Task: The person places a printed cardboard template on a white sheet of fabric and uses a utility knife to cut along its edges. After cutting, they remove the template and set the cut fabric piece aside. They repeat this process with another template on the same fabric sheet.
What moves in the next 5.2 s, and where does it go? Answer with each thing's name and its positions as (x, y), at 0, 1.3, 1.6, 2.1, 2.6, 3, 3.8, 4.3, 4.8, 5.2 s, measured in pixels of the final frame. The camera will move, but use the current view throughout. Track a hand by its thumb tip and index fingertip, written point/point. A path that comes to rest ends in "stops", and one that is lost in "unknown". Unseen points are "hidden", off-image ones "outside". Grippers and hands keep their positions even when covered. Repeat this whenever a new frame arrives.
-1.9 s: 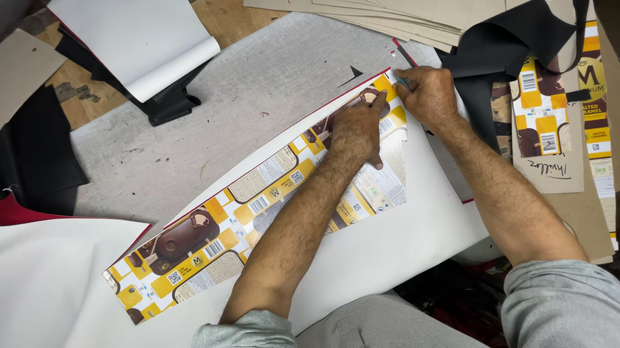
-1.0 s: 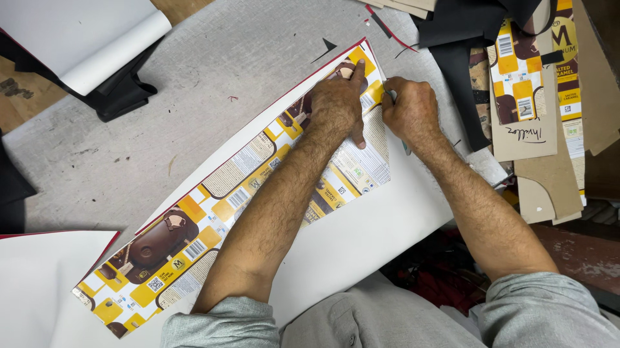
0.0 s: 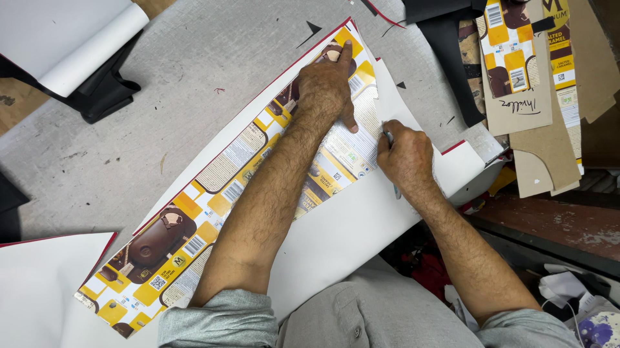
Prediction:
yellow printed cardboard template: (248, 182) (260, 182) (270, 170) (232, 215) (204, 242) (193, 249) (181, 254) (185, 251) (183, 241) (192, 221)
teal utility knife: (391, 157) (426, 160) (391, 150) (328, 187) (256, 229) (100, 316) (118, 332) outside outside (139, 285)
left hand: (351, 132)/(342, 43) (358, 133)/(350, 47) (339, 130)/(338, 90) (121, 266)/(150, 244) (112, 285)/(145, 247) (112, 287)/(145, 247) (113, 282)/(147, 249) (118, 267)/(143, 247) (113, 265)/(132, 251) (109, 254)/(133, 238)
right hand: (384, 139)/(387, 128) (411, 163)/(413, 149) (373, 160)/(388, 145) unknown

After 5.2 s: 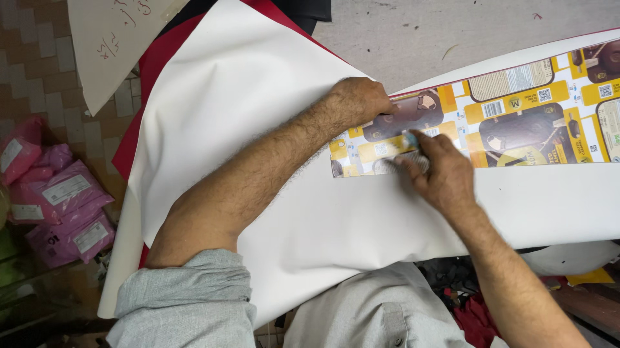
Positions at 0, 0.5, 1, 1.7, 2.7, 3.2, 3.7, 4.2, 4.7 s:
yellow printed cardboard template: (499, 121) (483, 92) (484, 47) (435, 27) (487, 36) (472, 52) (463, 56) (480, 42) (514, 15)
teal utility knife: (418, 150) (422, 133) (374, 104) (332, 77) (491, 72) (611, 62) outside outside outside
left hand: (373, 116)/(391, 115) (343, 134)/(393, 76) (340, 91)/(391, 33) (330, 46)/(363, 19) (332, 59)/(383, 20) (338, 67)/(375, 27) (340, 69)/(372, 27) (345, 64)/(363, 19) (336, 78)/(334, 49)
right hand: (399, 161)/(410, 136) (413, 132)/(409, 124) (350, 112)/(345, 105) (317, 85)/(305, 78) (456, 86)/(449, 80) (577, 73)/(559, 65) outside outside outside

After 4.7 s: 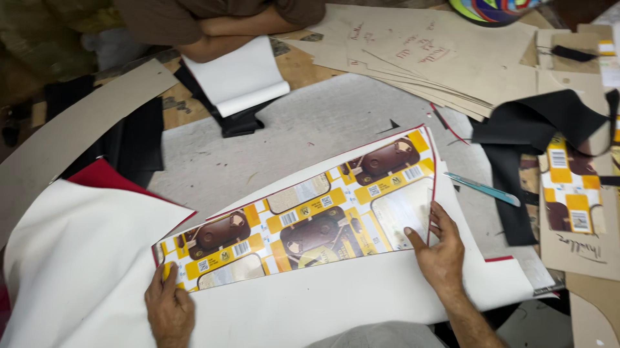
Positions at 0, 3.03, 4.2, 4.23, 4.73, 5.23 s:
tapered white fabric panel: hidden (276, 229) (312, 220) (314, 220) stops
left hand: (177, 289)/(174, 265) (117, 296)/(125, 273) (164, 270)/(155, 257) (161, 266)/(154, 254) (142, 250)/(151, 247) (138, 240)/(153, 239)
right hand: (408, 231)/(434, 203) (387, 223)/(406, 219) (401, 213)/(422, 210) (403, 211)/(421, 211) (408, 208)/(416, 206) (408, 210)/(417, 206)

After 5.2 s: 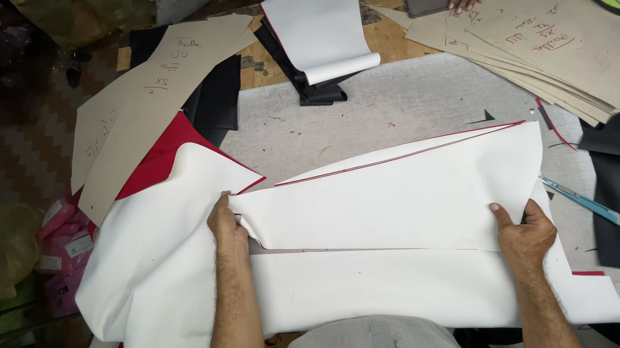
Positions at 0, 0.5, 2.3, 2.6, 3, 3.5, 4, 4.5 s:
large white fabric sheet with red backing: (310, 286) (310, 286) (310, 286) (310, 286) (310, 286) (310, 286) (320, 284) (322, 289)
tapered white fabric panel: (397, 201) (383, 194) (252, 131) (256, 113) (261, 92) stops
thin white and red fabric strip: (387, 154) (387, 154) (387, 154) (387, 154) (393, 153) (404, 148) (493, 329) hidden
left hand: (221, 193)/(231, 194) (215, 200)/(220, 196) (199, 69)/(204, 50) (154, 3)/outside (317, 190)/(304, 165) (363, 235)/(367, 231) (285, 279)/(277, 253) (270, 284)/(251, 267)
right hand: (495, 208)/(506, 206) (520, 176)/(528, 170) (477, 198)/(481, 195) (477, 198)/(481, 195) (477, 201)/(482, 194) (390, 239)/(411, 192) outside (534, 268)/(579, 252)

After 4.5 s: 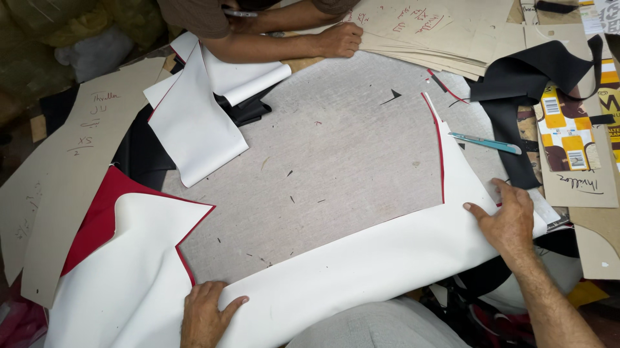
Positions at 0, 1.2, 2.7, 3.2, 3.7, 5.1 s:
large white fabric sheet with red backing: (295, 285) (323, 243) (328, 240) (330, 243) stops
left hand: (246, 298)/(225, 288) (216, 262)/(204, 271) (227, 248)/(212, 255) stops
right hand: (465, 207)/(493, 183) (469, 143)/(483, 139) (449, 138)/(454, 116) (441, 145)/(440, 120) (445, 143)/(443, 123) (444, 142)/(454, 116)

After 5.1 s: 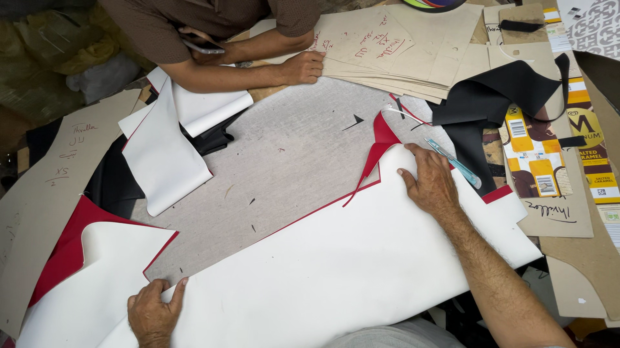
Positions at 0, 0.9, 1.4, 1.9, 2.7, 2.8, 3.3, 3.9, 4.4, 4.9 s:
large white fabric sheet with red backing: (291, 276) (289, 278) (288, 277) (291, 275) (281, 298) (278, 300) (262, 301) (252, 305) (243, 274) (253, 256)
left hand: (185, 280)/(169, 290) (184, 280)/(167, 289) (184, 280)/(167, 289) (184, 280)/(169, 291) (188, 283)/(168, 292) (188, 283)/(168, 292) (189, 280)/(171, 285) (176, 301)/(163, 294) (151, 279)/(130, 287) (170, 259)/(161, 256)
right hand: (399, 172)/(408, 146) (399, 172)/(399, 151) (399, 172)/(405, 145) (399, 172)/(401, 151) (378, 170)/(401, 103) (380, 186)/(392, 120) (403, 175)/(423, 164) (403, 166)/(413, 166) (395, 139)/(410, 145) (372, 129)/(387, 131)

